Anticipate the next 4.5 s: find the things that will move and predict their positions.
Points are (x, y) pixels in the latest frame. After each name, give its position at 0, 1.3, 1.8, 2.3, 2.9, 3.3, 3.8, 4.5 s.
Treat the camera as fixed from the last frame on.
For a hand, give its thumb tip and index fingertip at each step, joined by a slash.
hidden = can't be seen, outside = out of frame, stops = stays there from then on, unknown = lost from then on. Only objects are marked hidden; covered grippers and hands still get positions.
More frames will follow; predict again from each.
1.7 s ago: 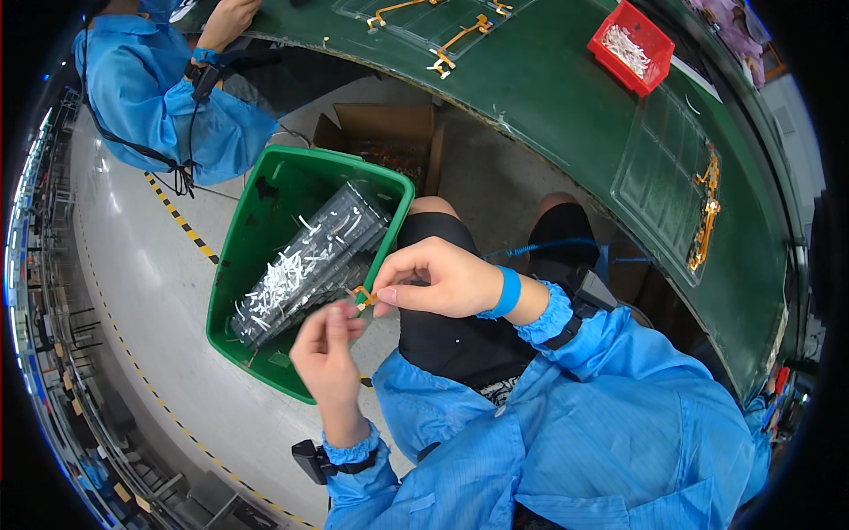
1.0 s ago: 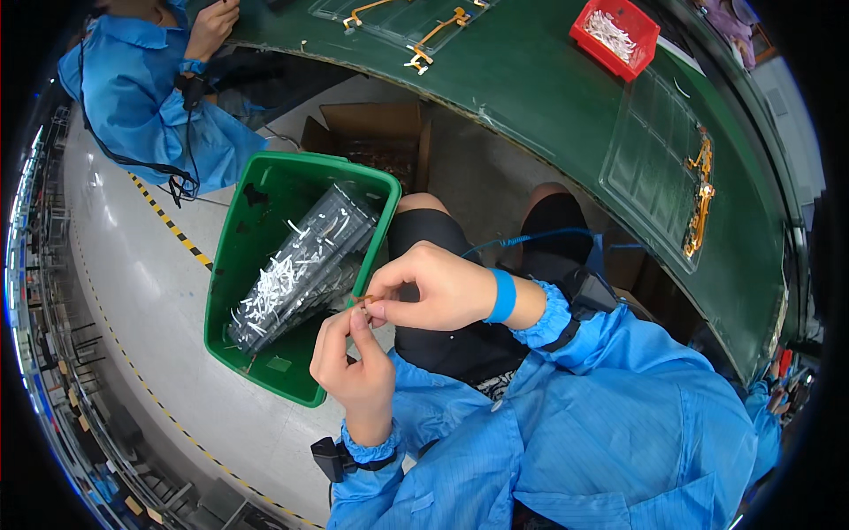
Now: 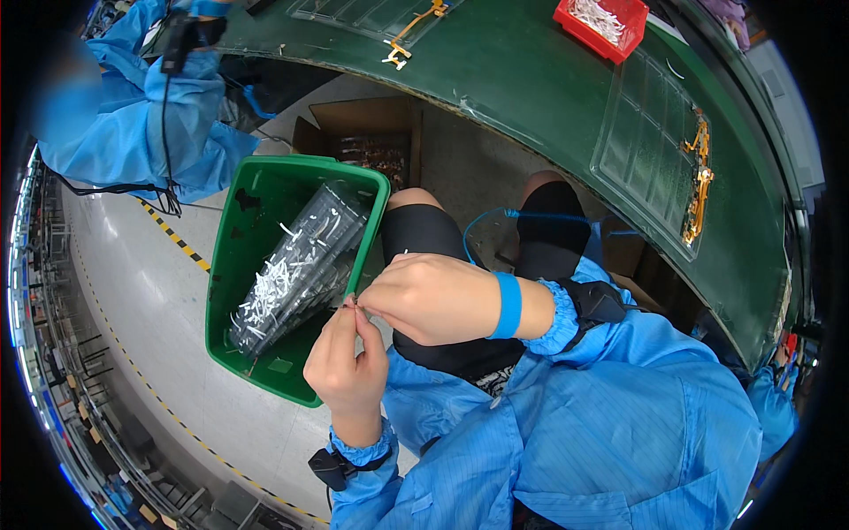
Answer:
orange flex cable: (353, 305) (355, 187) (300, 30) (342, 31) (365, 13) stops
orange flex cable: (696, 132) (696, 132) (696, 132) (696, 132) (696, 132) (697, 131) (682, 131) (369, 295)
left hand: (355, 311)/(351, 303) (328, 190)/(336, 173) (308, 17)/(314, 17) (356, 11)/(357, 12) outside (680, 164)/(687, 148) (672, 109)/(673, 110) (319, 347)/(328, 327)
right hand: (379, 315)/(378, 308) (415, 212)/(403, 195) (448, 226)/(437, 213) (475, 238)/(466, 230) (707, 246)/(724, 223) (670, 234)/(687, 208) (696, 240)/(709, 225) (407, 226)/(386, 242)

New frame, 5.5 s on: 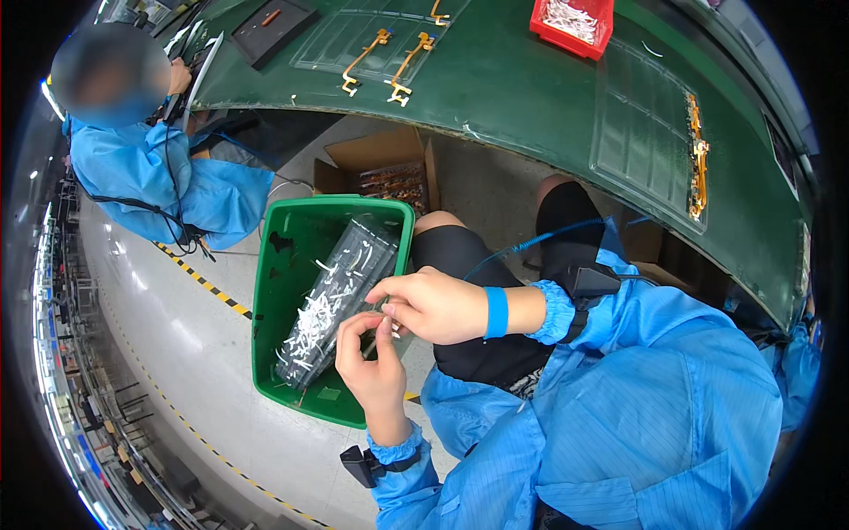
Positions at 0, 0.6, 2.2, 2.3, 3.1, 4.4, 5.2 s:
orange flex cable: (390, 319) (373, 306) (416, 323) (415, 326) (420, 317) (428, 324) (411, 309)
left hand: (383, 322)/(378, 320) (318, 349)/(304, 342) (384, 338)/(392, 342) (389, 335)/(396, 341) (398, 325)/(396, 316) (412, 318)/(409, 308) (409, 324)/(410, 311)
right hand: (390, 307)/(376, 303) (374, 287)/(362, 288) (410, 302)/(403, 318) (415, 310)/(410, 324) (439, 325)/(429, 319) (435, 319)/(436, 325) (425, 315)/(431, 308)

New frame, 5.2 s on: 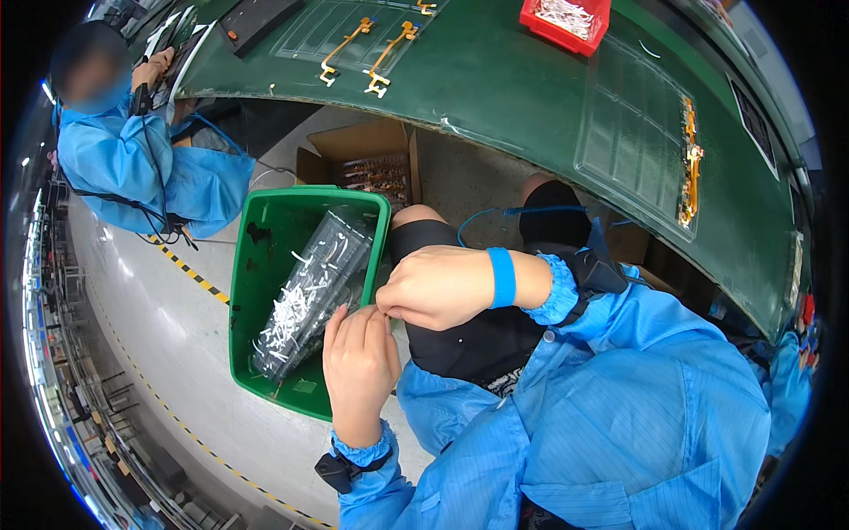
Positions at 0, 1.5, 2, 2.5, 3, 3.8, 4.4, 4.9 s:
orange flex cable: (379, 310) (386, 311) (385, 309) (383, 303) (379, 311) (387, 252) (376, 212) (313, 54)
left hand: (380, 324)/(381, 310) (376, 319)/(381, 314) (374, 321)/(380, 313) (374, 317)/(367, 304) (378, 317)/(375, 313) (302, 354)/(302, 371) (339, 206)/(353, 192) (318, 48)/(330, 51)
right hand: (396, 315)/(403, 308) (400, 327)/(402, 327) (397, 326)/(400, 328) (397, 321)/(390, 316) (405, 321)/(410, 315) (398, 274)/(384, 269) (418, 237)/(408, 222) (404, 224)/(397, 215)

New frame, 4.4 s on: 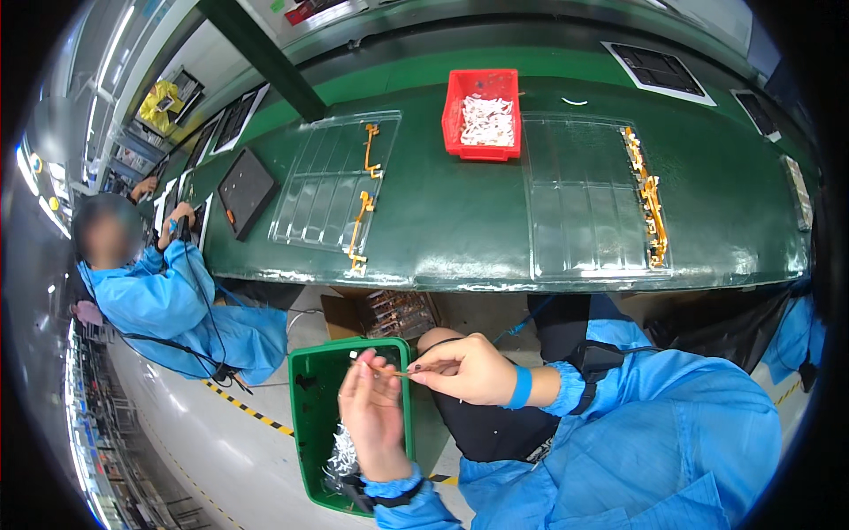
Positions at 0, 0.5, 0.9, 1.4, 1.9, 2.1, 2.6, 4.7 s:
orange flex cable: (385, 370) (299, 245) (315, 239) (299, 235) (319, 229) stops
orange flex cable: hidden hidden hidden hidden hidden hidden (648, 228) (640, 169)
left hand: (359, 367)/(367, 353) (302, 237)/(313, 233) (315, 226)/(318, 224) (291, 221)/(292, 220) (580, 251)/(582, 233) (649, 266)/(651, 253) (644, 250)/(642, 249) (635, 181)/(634, 188)
right hand: (421, 379)/(413, 368) (411, 369)/(405, 362) (448, 394)/(446, 394) (510, 382)/(508, 383) (670, 260)/(670, 238) (659, 262)/(659, 240) (663, 262)/(666, 247) (659, 269)/(655, 251)

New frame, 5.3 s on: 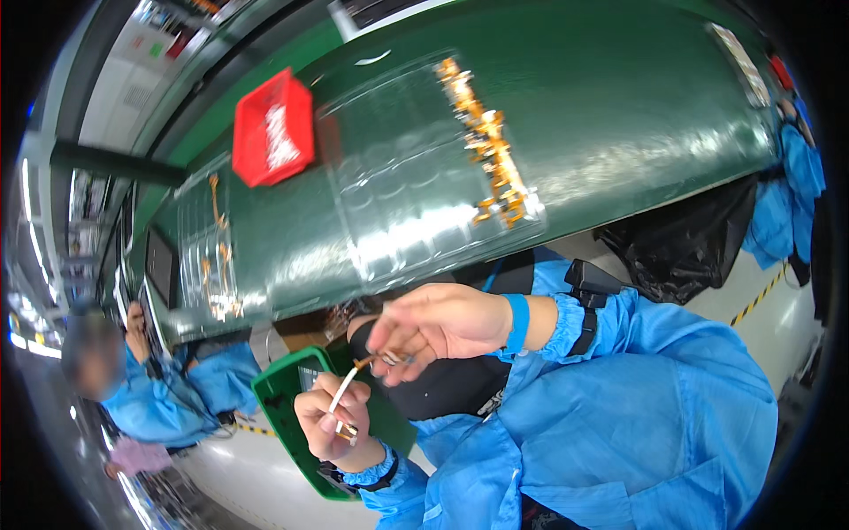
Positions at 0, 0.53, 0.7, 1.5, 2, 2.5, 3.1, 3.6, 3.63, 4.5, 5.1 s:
orange flex cable: (348, 383) (344, 470) (331, 442) (340, 446) (330, 438) (333, 444) (334, 438) (327, 439) (326, 440) (327, 437) (314, 438)
left hand: (322, 421)/(343, 414) (354, 482)/(362, 476) (331, 484)/(324, 482) (337, 446)/(338, 449) (336, 469)/(320, 471) (339, 446)/(336, 450) (346, 441)/(342, 444) (339, 454)/(316, 455) (338, 451)/(318, 449) (319, 436)/(318, 432) (317, 439)/(314, 435)
right hand: (395, 314)/(372, 343) (333, 439)/(331, 440) (322, 436)/(323, 438) (332, 439)/(327, 439) (321, 434)/(321, 434) (329, 439)/(326, 437) (331, 439)/(329, 437) (322, 435)/(319, 438) (320, 434)/(319, 437) (327, 434)/(323, 433) (314, 435)/(306, 434)

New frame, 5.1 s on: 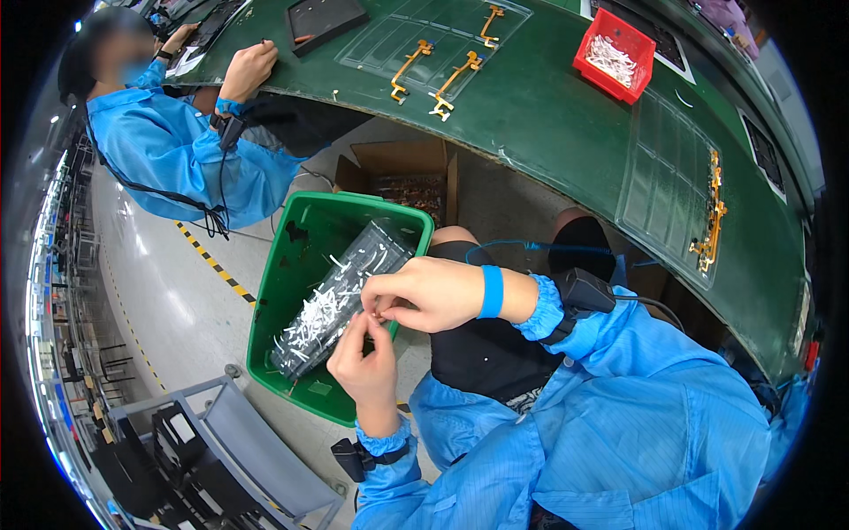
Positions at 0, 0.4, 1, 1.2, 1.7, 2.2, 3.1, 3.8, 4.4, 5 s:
orange flex cable: (375, 317) (374, 290) (367, 309) (373, 302) (384, 298) (388, 300) (389, 314) (412, 290) (429, 34) (404, 43)
left hand: (368, 319)/(366, 312) (294, 344)/(264, 341) (350, 312)/(361, 304) (369, 309)/(372, 298) (384, 311)/(381, 300) (386, 306)/(381, 299) (373, 309)/(372, 312) (406, 277)/(403, 281) (387, 8)/(393, 14) (358, 34)/(371, 33)
right hand: (391, 314)/(379, 307) (385, 291)/(371, 283) (403, 309)/(395, 306) (392, 308)/(388, 304) (395, 304)/(389, 309) (401, 303)/(397, 306) (407, 306)/(406, 312) (426, 278)/(418, 290) (445, 285)/(436, 290) (445, 290)/(440, 296)

